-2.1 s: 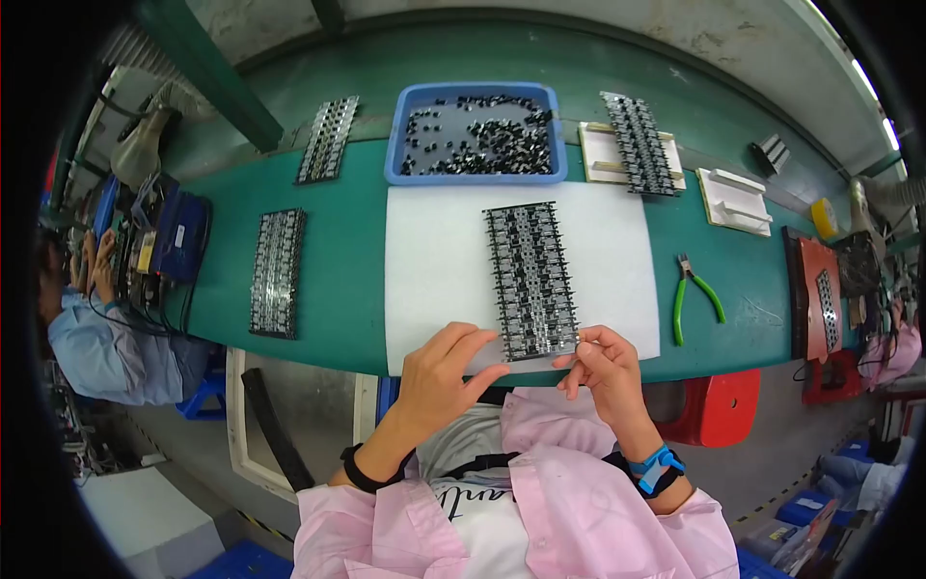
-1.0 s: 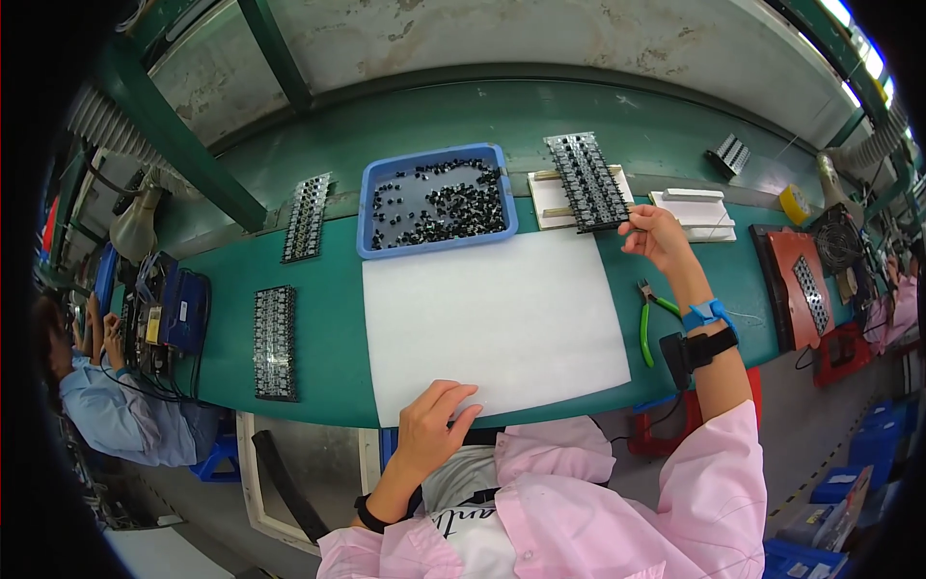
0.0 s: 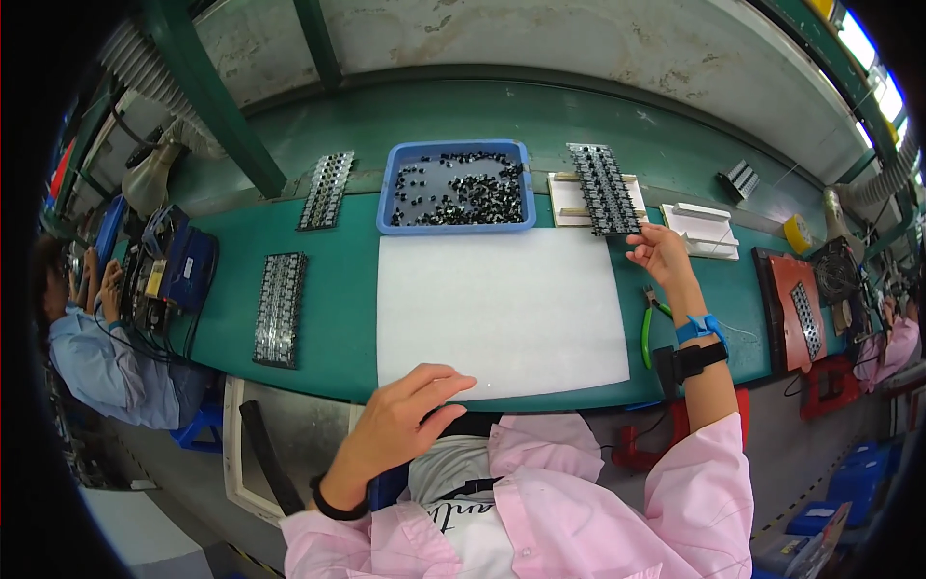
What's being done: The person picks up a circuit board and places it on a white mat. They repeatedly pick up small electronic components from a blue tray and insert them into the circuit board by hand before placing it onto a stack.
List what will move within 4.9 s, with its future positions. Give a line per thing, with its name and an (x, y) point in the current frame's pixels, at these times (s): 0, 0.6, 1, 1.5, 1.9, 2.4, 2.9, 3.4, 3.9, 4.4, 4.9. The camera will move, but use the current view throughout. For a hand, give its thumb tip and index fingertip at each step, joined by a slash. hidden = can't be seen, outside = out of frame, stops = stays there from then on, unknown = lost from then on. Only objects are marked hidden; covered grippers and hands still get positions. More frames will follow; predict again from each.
long black and silver circuit board: (279, 310) (279, 310) (279, 310) (281, 304) (451, 311) (505, 308) stops
right hand: (647, 225)/(640, 224) (658, 274)/(645, 269) (607, 378)/(594, 379) (566, 397)/(557, 400) (538, 404)/(531, 406) (561, 406)/(555, 406) (504, 205)/(506, 202) (485, 185)/(481, 179) (510, 181)/(505, 183) (550, 258)/(550, 260) (536, 244)/(534, 243)

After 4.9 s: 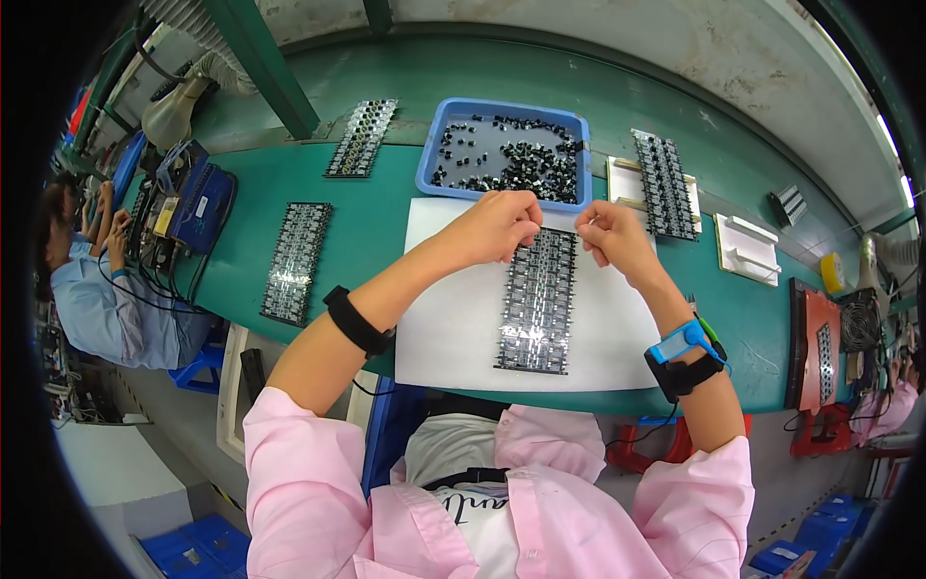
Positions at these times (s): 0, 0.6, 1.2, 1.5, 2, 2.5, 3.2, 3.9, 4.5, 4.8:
left hand: (536, 233)/(542, 236) (535, 235)/(536, 232) (529, 232)/(525, 232) (528, 232)/(524, 232) (525, 205)/(526, 199) (515, 174)/(511, 169) (534, 197)/(538, 196) (531, 250)/(531, 250) (524, 252)/(523, 244) (523, 246)/(521, 243)
right hand: (583, 231)/(581, 230) (565, 243)/(564, 239) (564, 244)/(566, 239) (563, 243)/(565, 238) (561, 236)/(559, 236) (563, 239)/(563, 232) (571, 221)/(568, 214) (526, 152)/(523, 150) (608, 330)/(599, 327) (582, 363)/(576, 353)

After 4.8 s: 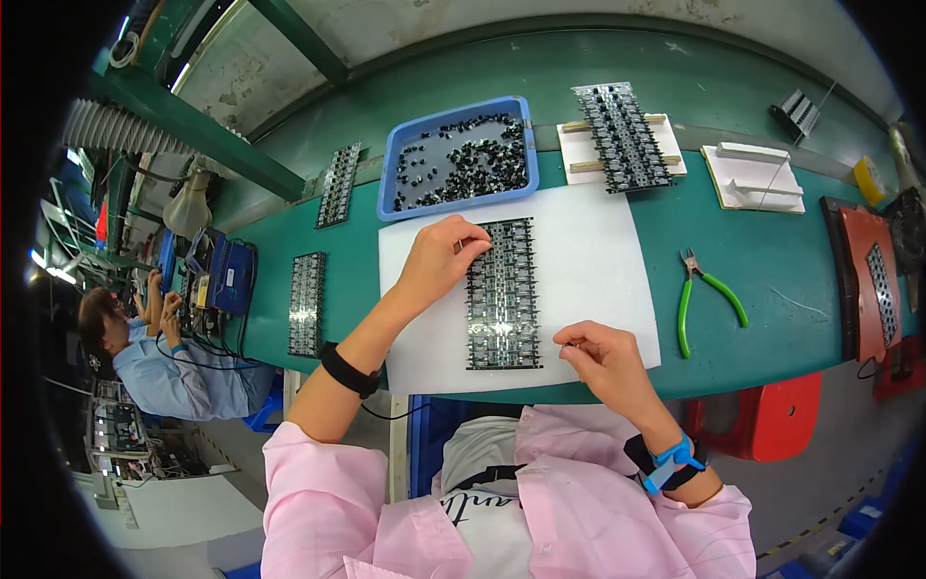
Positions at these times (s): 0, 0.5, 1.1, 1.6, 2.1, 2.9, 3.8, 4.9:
small black electronic component: (561, 346) (558, 350) (559, 355) (601, 327) (545, 254) (529, 239) hidden hidden
left hand: (487, 245)/(486, 241) (485, 247)/(484, 242) (485, 250)/(484, 242) (454, 191)/(455, 183) (487, 168)/(485, 158) (482, 165)/(483, 161) (491, 260)/(490, 255) (491, 271)/(493, 263)
right hand: (565, 351)/(558, 342) (568, 354)/(561, 346) (569, 358)/(560, 349) (609, 334)/(598, 321) (554, 256)/(549, 252) (538, 240)/(533, 233) (533, 220)/(531, 216) (472, 157)/(470, 154)

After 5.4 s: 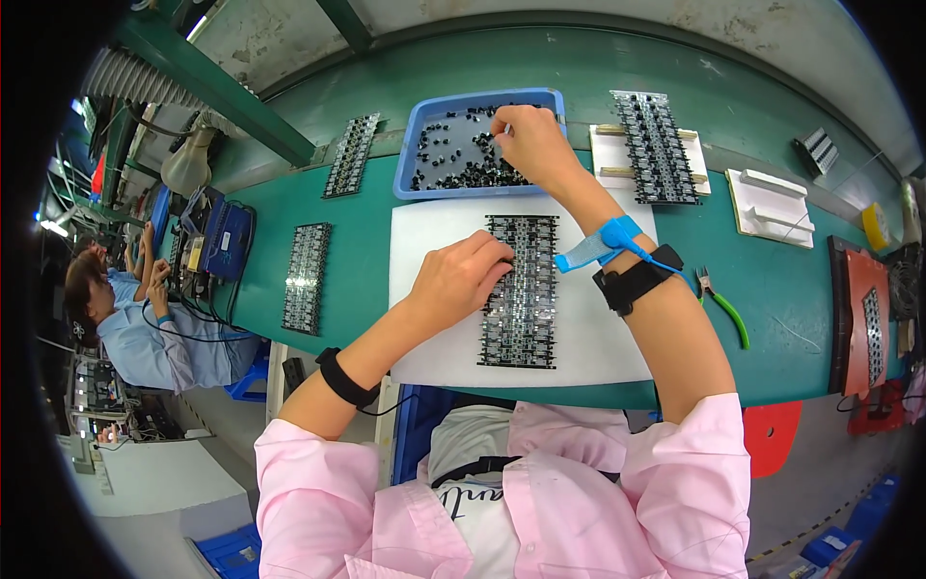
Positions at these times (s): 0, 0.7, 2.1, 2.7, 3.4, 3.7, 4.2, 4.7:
small black electronic component: hidden (522, 145) (540, 233) (592, 274) (573, 256) (551, 245) (551, 251) hidden
left hand: (503, 268)/(506, 259) (504, 254)/(504, 250) (479, 187)/(481, 173) (500, 159)/(498, 156) (453, 308)/(459, 302) (458, 316)/(465, 311) (457, 298)/(458, 291) (457, 298)/(454, 293)
right hand: (505, 133)/(501, 131) (534, 140)/(525, 133) (558, 237)/(551, 232) (604, 274)/(597, 269) (583, 263)/(579, 254) (559, 249)/(555, 239) stops

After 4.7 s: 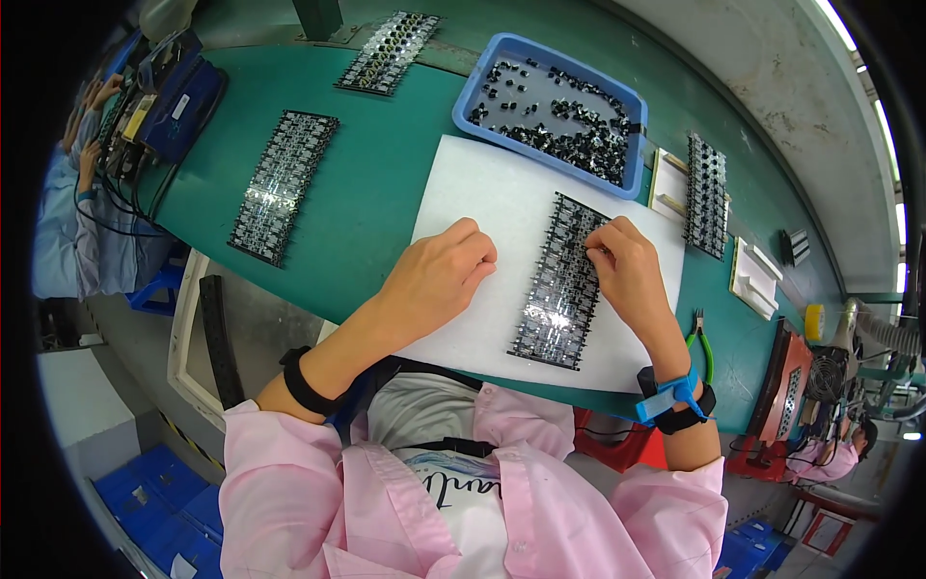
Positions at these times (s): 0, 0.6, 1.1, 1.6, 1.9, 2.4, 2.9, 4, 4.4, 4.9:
left hand: (486, 266)/(486, 260) (484, 265)/(484, 260) (485, 264)/(482, 260) (548, 251)/(554, 245) (547, 251)/(552, 245) (547, 254)/(549, 251) (545, 187)/(541, 180) (574, 136)/(577, 132) (579, 126)/(580, 123) (577, 142)/(577, 137)
right hand: (597, 251)/(597, 245) (598, 248)/(597, 243) (592, 156)/(595, 152) (573, 120)/(568, 116) (576, 111)/(568, 111) (586, 112)/(575, 113) (627, 157)/(616, 148) (592, 265)/(595, 256) stops

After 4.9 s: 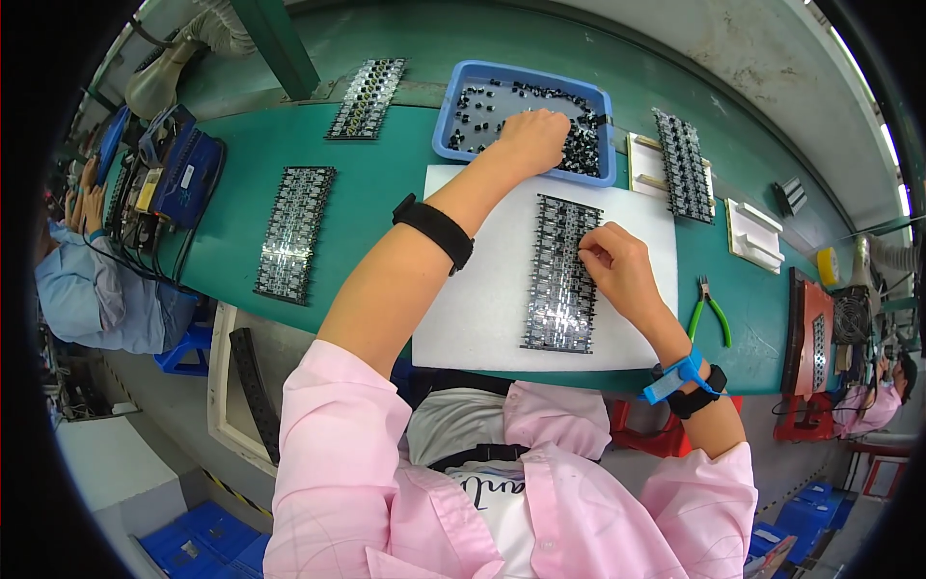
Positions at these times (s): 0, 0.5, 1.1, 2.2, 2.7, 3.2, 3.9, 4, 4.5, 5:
left hand: (552, 146)/(552, 141) (554, 146)/(557, 139) (550, 145)/(537, 133) (526, 125)/(528, 123) (520, 146)/(523, 143) (514, 142)/(510, 139) (547, 139)/(542, 135) (547, 156)/(543, 151) (501, 282)/(505, 289) (478, 281)/(487, 273)
right hand: (586, 255)/(588, 251) (588, 255)/(589, 248) (593, 247)/(590, 243) (564, 126)/(557, 125) (573, 136)/(570, 136) (627, 283)/(621, 281) (596, 334)/(594, 326) (592, 332)/(592, 323) (582, 323)/(579, 315) (582, 309)/(577, 300)

